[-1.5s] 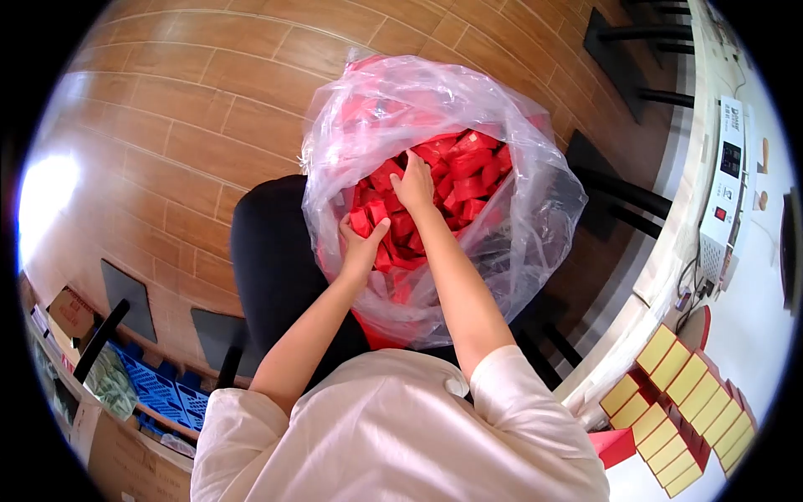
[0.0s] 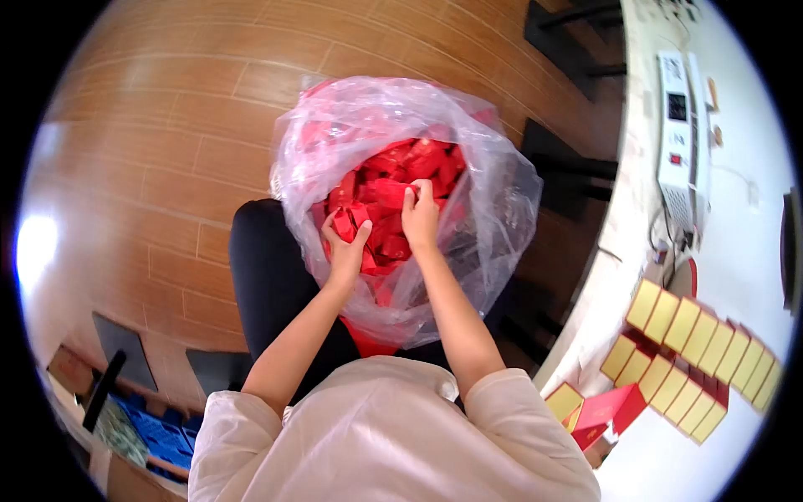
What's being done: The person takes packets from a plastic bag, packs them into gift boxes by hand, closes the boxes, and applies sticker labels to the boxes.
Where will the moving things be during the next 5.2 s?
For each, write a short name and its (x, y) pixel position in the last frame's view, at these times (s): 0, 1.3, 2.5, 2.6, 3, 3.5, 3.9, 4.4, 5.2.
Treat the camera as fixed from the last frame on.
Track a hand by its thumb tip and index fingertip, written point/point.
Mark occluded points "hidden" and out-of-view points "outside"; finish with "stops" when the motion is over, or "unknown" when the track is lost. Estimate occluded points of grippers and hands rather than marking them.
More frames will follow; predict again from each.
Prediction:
bunch of red packets: (351, 222) (570, 441) (558, 424) (562, 419) hidden hidden hidden hidden hidden
left hand: (368, 223)/(333, 215) (579, 447)/(597, 431) (553, 446)/(573, 406) (553, 444)/(573, 404) (517, 338)/(523, 321) (359, 214)/(355, 204) (371, 220)/(372, 212) (384, 225)/(379, 218) (395, 225)/(374, 231)
right hand: (408, 188)/(414, 183) (586, 445)/(590, 431) (570, 423)/(577, 412) (571, 420)/(578, 408) (584, 405)/(592, 397) (409, 268)/(413, 269) (433, 234)/(439, 215) (429, 234)/(434, 224) (404, 255)/(400, 231)

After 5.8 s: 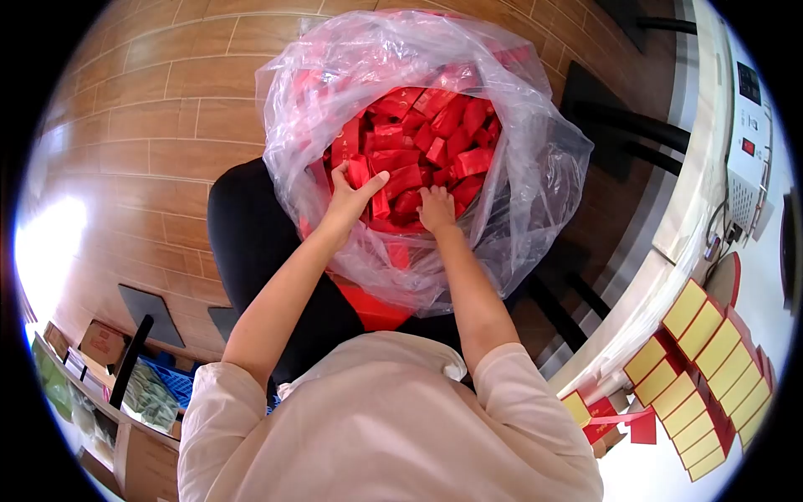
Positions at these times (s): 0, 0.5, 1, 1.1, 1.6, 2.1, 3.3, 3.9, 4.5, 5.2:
bunch of red packets: (366, 183) (405, 213) (423, 320) (429, 344) (463, 439) (575, 472) (567, 448) hidden hidden hidden
left hand: (381, 177)/(349, 165) (412, 208)/(394, 164) (444, 353)/(435, 293) (449, 382)/(446, 319) (471, 457)/(494, 422) (580, 484)/(601, 463) (578, 426)/(583, 422) (369, 222)/(376, 216) (402, 145)/(405, 140) (403, 138)/(412, 138)
right hand: (420, 210)/(421, 191) (430, 222)/(416, 212) (463, 310)/(444, 283) (468, 332)/(459, 304) (509, 454)/(511, 438) (587, 484)/(597, 468) (579, 464)/(581, 458) (448, 249)/(457, 238) (481, 156)/(489, 175) (428, 191)/(448, 178)

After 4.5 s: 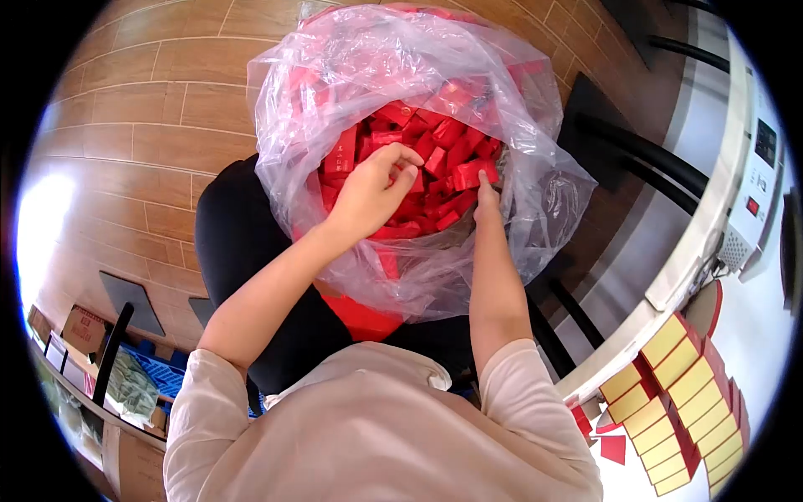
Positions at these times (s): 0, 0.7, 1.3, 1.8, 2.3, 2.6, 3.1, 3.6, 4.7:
bunch of red packets: hidden hidden hidden hidden (405, 187) (410, 178) (390, 174) (386, 160) (388, 164)
left hand: (410, 170)/(413, 163) (411, 160)/(419, 159) (377, 166)/(381, 162) (375, 160)/(380, 157) (383, 162)/(365, 145) (411, 191)/(390, 159) (405, 178)/(378, 149) (400, 161)/(374, 128) (408, 167)/(378, 138)
right hand: (481, 168)/(486, 186) (423, 200)/(444, 186) (388, 253)/(397, 219) (372, 251)/(380, 211) (415, 193)/(413, 186) (425, 212)/(407, 210) (475, 232)/(470, 213) (431, 188)/(439, 165) (461, 172)/(470, 170)

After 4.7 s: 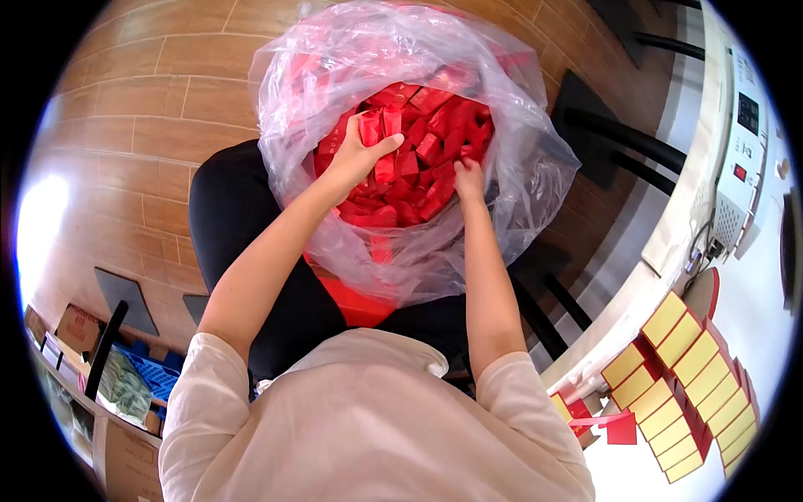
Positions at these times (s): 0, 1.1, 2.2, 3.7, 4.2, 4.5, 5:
bunch of red packets: (381, 139) (495, 360) (547, 448) hidden hidden hidden hidden
left hand: (400, 139)/(373, 118) (513, 381)/(528, 316) (561, 448)/(572, 433) (550, 425)/(572, 400) (313, 126)/(319, 114) (315, 98)/(330, 93) (435, 159)/(393, 106)
right hand: (452, 160)/(461, 159) (523, 355)/(542, 314) (570, 450)/(569, 435) (570, 431)/(583, 435) (381, 162)/(369, 124) (377, 145)/(375, 128) (415, 178)/(437, 162)

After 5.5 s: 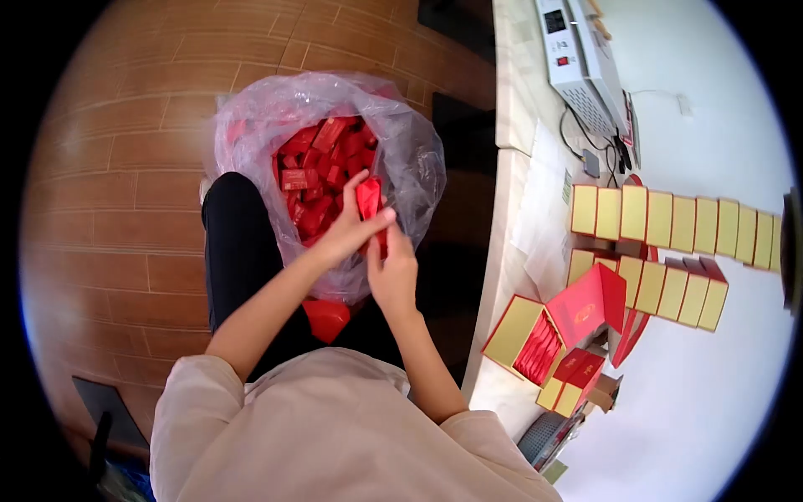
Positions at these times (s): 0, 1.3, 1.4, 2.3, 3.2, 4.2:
red foil packet: (371, 208) (586, 364) (595, 362) (584, 385) (567, 355) (536, 369)
left hand: (387, 213)/(365, 175) (609, 350)/(600, 351) (615, 349)/(605, 352) (610, 388)/(606, 361) (553, 371)/(553, 367) (546, 378)/(563, 364)
right hand: (376, 239)/(386, 216) (577, 398)/(604, 384) (587, 400)/(606, 385) (597, 386)/(611, 384) (577, 363)/(597, 360) (577, 354)/(571, 342)

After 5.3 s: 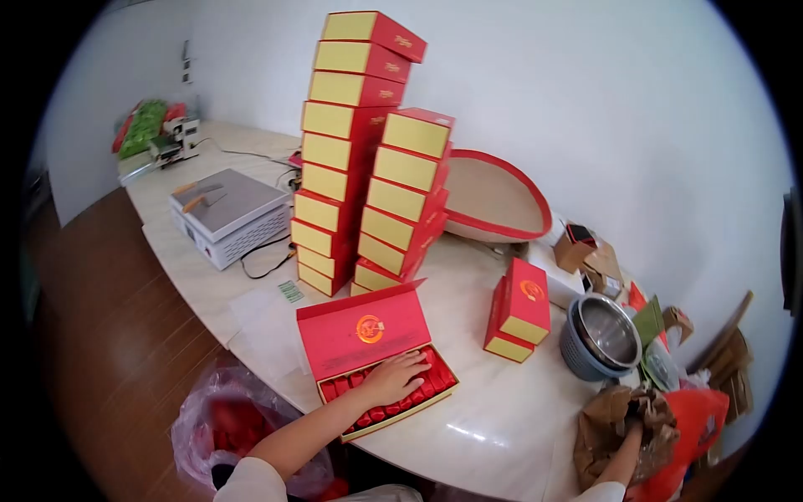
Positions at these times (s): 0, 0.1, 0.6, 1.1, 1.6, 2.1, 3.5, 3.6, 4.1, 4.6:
translucent sheet with red logo: hidden hidden hidden hidden hidden hidden (428, 369) (386, 377) (381, 384) (387, 387)
right hand: (618, 412)/(622, 410) (618, 412)/(623, 411) (622, 415)/(626, 413) (623, 408)/(627, 406) (618, 402)/(623, 401) (618, 407)/(624, 406) (402, 416)/(407, 413) (375, 423)/(378, 420) (357, 430)/(355, 421) (357, 431)/(354, 420)

